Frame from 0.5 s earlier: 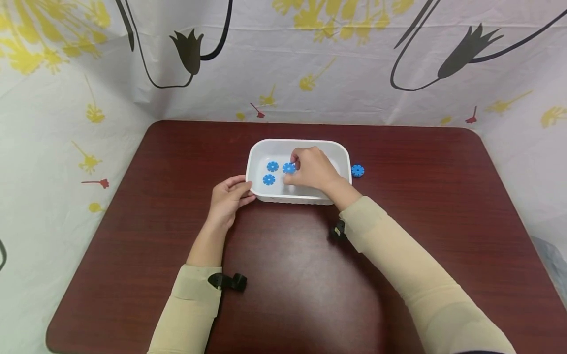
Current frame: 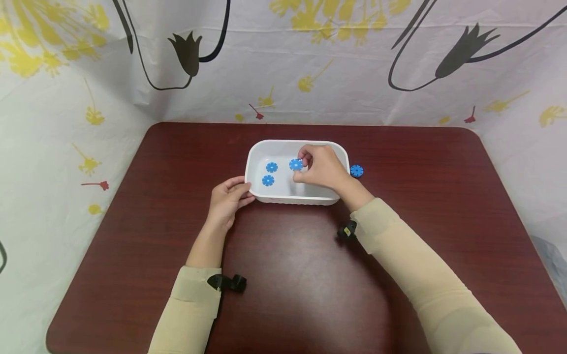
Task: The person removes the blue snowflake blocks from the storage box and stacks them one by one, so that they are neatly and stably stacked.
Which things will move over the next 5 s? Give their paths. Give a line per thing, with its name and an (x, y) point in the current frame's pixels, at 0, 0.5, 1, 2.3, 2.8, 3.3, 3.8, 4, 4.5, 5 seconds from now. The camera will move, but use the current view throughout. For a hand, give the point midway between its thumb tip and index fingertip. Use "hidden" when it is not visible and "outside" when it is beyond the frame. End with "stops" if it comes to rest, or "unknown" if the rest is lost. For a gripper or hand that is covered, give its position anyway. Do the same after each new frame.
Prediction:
blue snowflake block: (296, 164) (306, 160) (318, 159) (354, 152) (361, 156) (361, 163) (361, 165) stops
right hand: (304, 168) (314, 163) (326, 161) (361, 155) (368, 159) (368, 165) (368, 167) stops

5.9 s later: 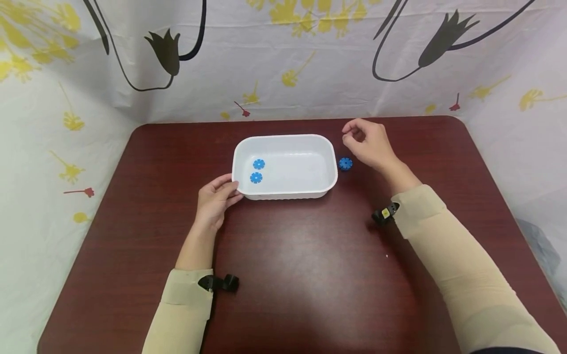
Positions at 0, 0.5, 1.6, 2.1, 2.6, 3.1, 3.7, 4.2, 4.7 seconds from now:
blue snowflake block: (256, 177) (256, 177) (256, 177) (256, 177) (255, 177) (254, 177) (255, 178) (255, 172) (262, 163)
right hand: (351, 134) (321, 138) (274, 159) (265, 170) (263, 177) (262, 180) (263, 183) (262, 176) (269, 167)

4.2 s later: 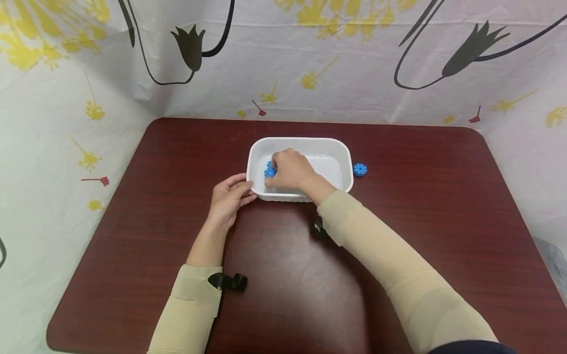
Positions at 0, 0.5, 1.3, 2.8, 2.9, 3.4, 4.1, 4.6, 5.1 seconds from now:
blue snowflake block: (270, 172) (278, 164) (290, 161) (337, 153) (341, 153) (355, 152) (366, 160) (366, 164) (363, 166)
right hand: (276, 176) (284, 167) (298, 164) (344, 155) (348, 155) (361, 155) (372, 164) (372, 167) (370, 168)

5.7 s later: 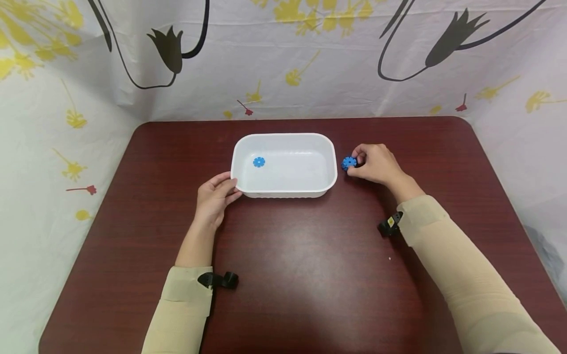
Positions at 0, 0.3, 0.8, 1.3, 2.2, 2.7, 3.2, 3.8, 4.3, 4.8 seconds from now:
right hand: (357, 164) (356, 164) (360, 157) (348, 142) (293, 144) (276, 147) (267, 154) (264, 161) (266, 163) (267, 166)

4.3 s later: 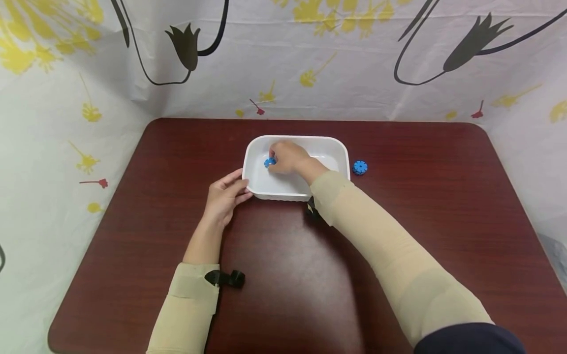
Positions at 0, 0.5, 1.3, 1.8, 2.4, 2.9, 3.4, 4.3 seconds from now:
blue snowflake block: (270, 162) (270, 163) (271, 165) (273, 161) (286, 153) (301, 154) (314, 153) (332, 150)
right hand: (277, 164) (278, 166) (279, 168) (279, 164) (295, 157) (309, 157) (322, 156) (341, 153)

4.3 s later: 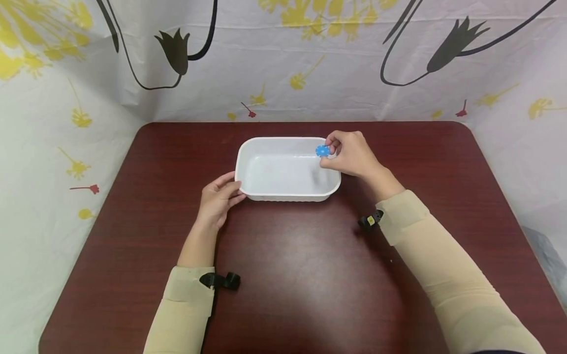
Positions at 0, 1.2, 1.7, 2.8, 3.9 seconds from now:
blue snowflake block: (322, 150) (350, 152) (353, 157) (352, 163) (351, 164)
right hand: (331, 153) (357, 155) (361, 159) (360, 165) (361, 160)

